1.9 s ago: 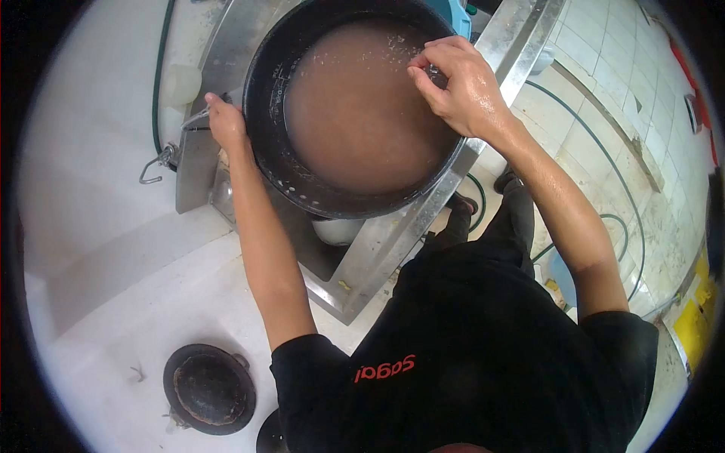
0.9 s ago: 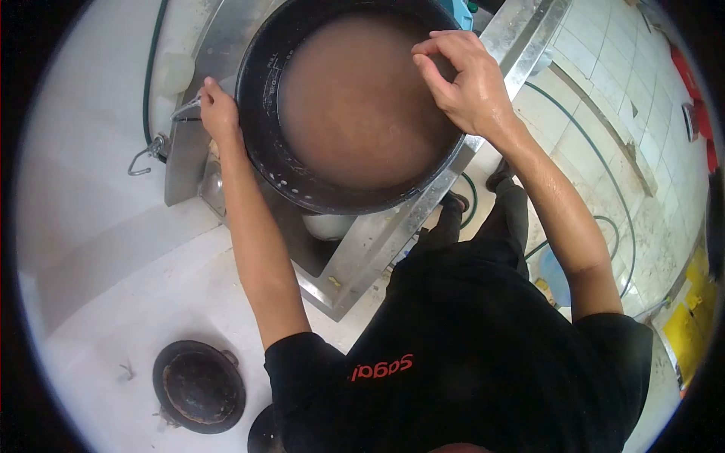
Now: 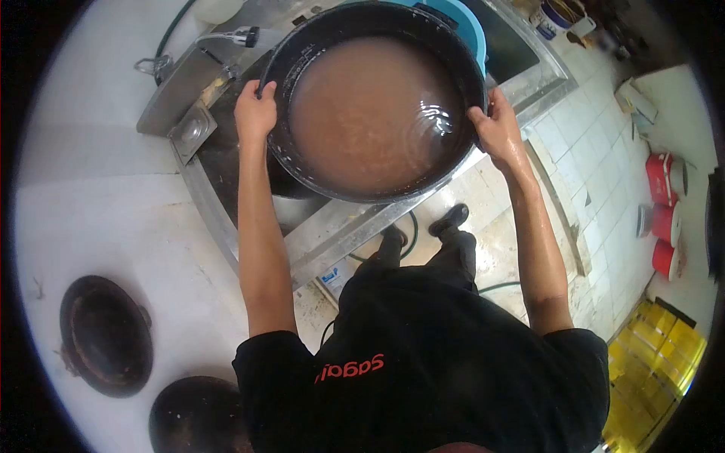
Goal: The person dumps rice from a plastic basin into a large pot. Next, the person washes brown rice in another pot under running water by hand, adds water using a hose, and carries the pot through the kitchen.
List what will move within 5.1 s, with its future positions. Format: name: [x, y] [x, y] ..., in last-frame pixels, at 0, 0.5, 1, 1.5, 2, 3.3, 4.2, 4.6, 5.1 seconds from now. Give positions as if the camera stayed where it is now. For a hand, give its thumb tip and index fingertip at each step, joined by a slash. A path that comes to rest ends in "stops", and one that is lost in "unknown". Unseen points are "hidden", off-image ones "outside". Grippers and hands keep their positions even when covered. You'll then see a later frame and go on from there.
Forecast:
large black rice pot: [375, 102] [367, 98] [367, 93] [371, 92] [372, 93] [383, 91] [378, 93] [375, 93] [354, 94]
right hand: [473, 108]/[477, 105] [473, 94]/[483, 95] [475, 92]/[486, 98] [476, 88]/[484, 98] [476, 88]/[486, 100] [476, 86]/[486, 101] [477, 87]/[484, 101] [477, 86]/[485, 101] [451, 86]/[451, 63]

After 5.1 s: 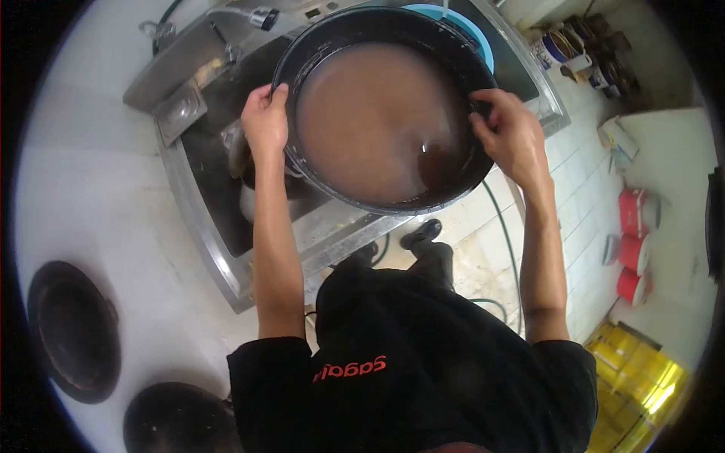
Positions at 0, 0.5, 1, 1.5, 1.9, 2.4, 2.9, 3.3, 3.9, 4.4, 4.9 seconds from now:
large black rice pot: [385, 111] [364, 119] [352, 119] [343, 120] [344, 120] [346, 119] [348, 117] [353, 115] [355, 111] [362, 110] [365, 109]
right hand: [477, 121]/[481, 99] [412, 122]/[386, 115] [411, 84]/[384, 77] [417, 69]/[401, 64] [389, 62]/[362, 59] [364, 74]/[341, 71] [368, 158]/[363, 155] [384, 91]/[385, 88] [436, 157]/[441, 135] [413, 151]/[411, 148] [346, 182]/[327, 152]

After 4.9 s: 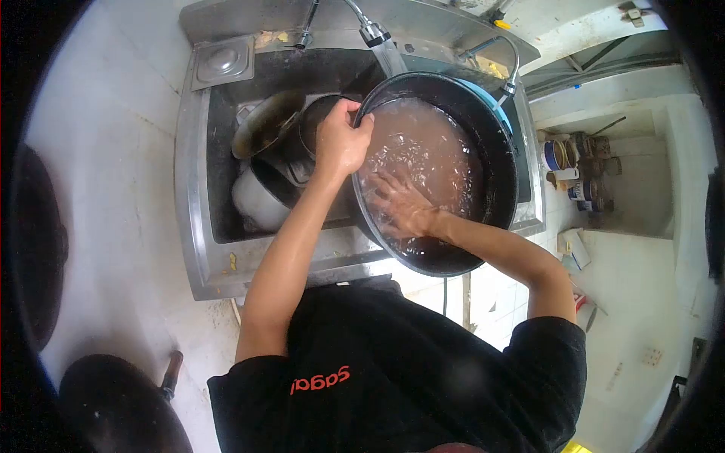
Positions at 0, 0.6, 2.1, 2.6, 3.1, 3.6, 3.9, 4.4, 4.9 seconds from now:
large black rice pot: [433, 173] [433, 173] [436, 176] [438, 177] [466, 245] [527, 332] [529, 338] [517, 323] [486, 300]
left hand: [370, 116]/[360, 113] [371, 117]/[360, 114] [362, 130]/[352, 131] [366, 161]/[374, 147] [401, 231]/[414, 211] [516, 320]/[522, 318] [526, 315]/[531, 312] [517, 302]/[519, 302] [480, 278]/[481, 276]
right hand: [376, 222]/[368, 187] [440, 189]/[449, 167] [503, 231]/[504, 229] [503, 222]/[504, 214] [518, 293]/[519, 288] [543, 368]/[543, 364] [534, 374]/[534, 373] [518, 354]/[519, 354] [493, 325]/[493, 326]

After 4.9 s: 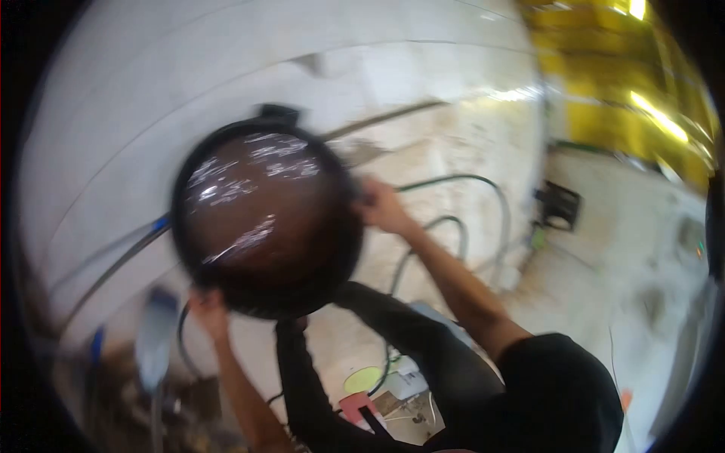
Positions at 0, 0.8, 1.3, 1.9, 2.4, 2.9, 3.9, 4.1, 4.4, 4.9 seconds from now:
left hand: [212, 290]/[207, 286] [211, 279]/[207, 281] [239, 335]/[237, 339] outside outside outside unknown
right hand: [355, 203]/[356, 193] [342, 191]/[346, 181] [336, 220]/[347, 191] unknown

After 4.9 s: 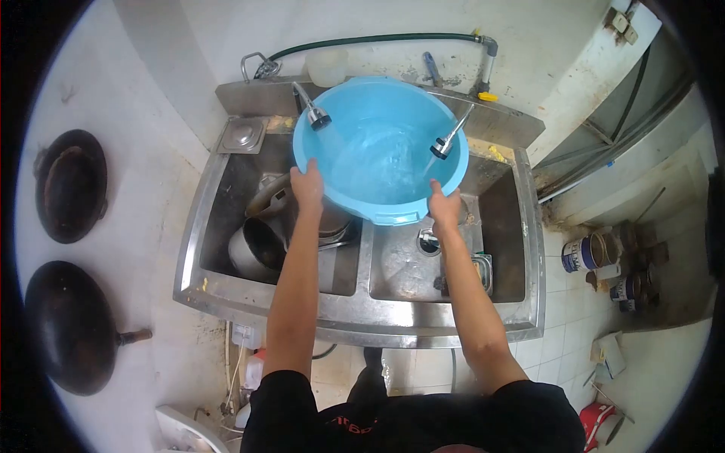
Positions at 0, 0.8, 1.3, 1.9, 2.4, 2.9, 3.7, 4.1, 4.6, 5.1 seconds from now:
left hand: [313, 159]/[306, 166] [235, 341]/[255, 323] [395, 357]/[389, 358] [487, 395]/[489, 389] [504, 387]/[498, 385] [503, 386]/[497, 385] [504, 385]/[498, 386] [504, 385]/[498, 385] [503, 385]/[498, 382] [501, 382]/[494, 377]
right hand: [434, 179]/[442, 181] [505, 350]/[499, 357] outside [483, 446]/[481, 447] [490, 434]/[489, 434] [489, 433]/[488, 433] [489, 434]/[487, 433] [486, 434]/[483, 434] [488, 435]/[484, 432] [475, 442]/[470, 440]

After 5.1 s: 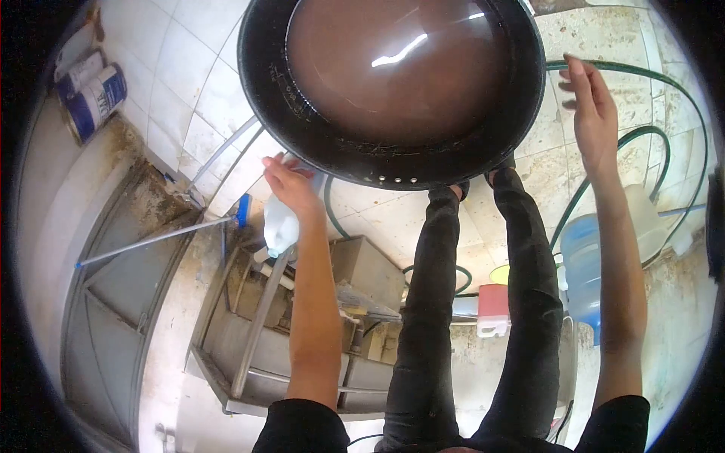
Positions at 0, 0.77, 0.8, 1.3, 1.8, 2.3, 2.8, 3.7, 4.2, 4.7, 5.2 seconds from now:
green water hose: [328, 197] [328, 197] [328, 197] [328, 197] [328, 197] [328, 197] [328, 197] [328, 197] [328, 197] [324, 196] [332, 230]
yellow valve handle: [225, 388] [225, 388] [225, 388] [225, 388] [225, 388] [226, 389] [213, 369] hidden hidden hidden hidden
left hand: [265, 160]/[283, 156] [363, 285]/[369, 277] [364, 291]/[370, 283] [410, 327]/[417, 320] [444, 329]/[447, 328] [390, 337]/[396, 327] [405, 346]/[413, 342] [383, 349]/[386, 345] [387, 317]/[389, 310] [387, 302]/[391, 295] [412, 297]/[417, 290]
right hand: [575, 68]/[565, 62] [550, 185]/[555, 177] [546, 183]/[551, 171] [472, 231]/[482, 220] [185, 410]/[184, 404] [231, 399]/[223, 389] [219, 375]/[217, 372] [233, 293]/[237, 285] [324, 236]/[321, 229] [323, 205]/[321, 200] [328, 244]/[334, 232]

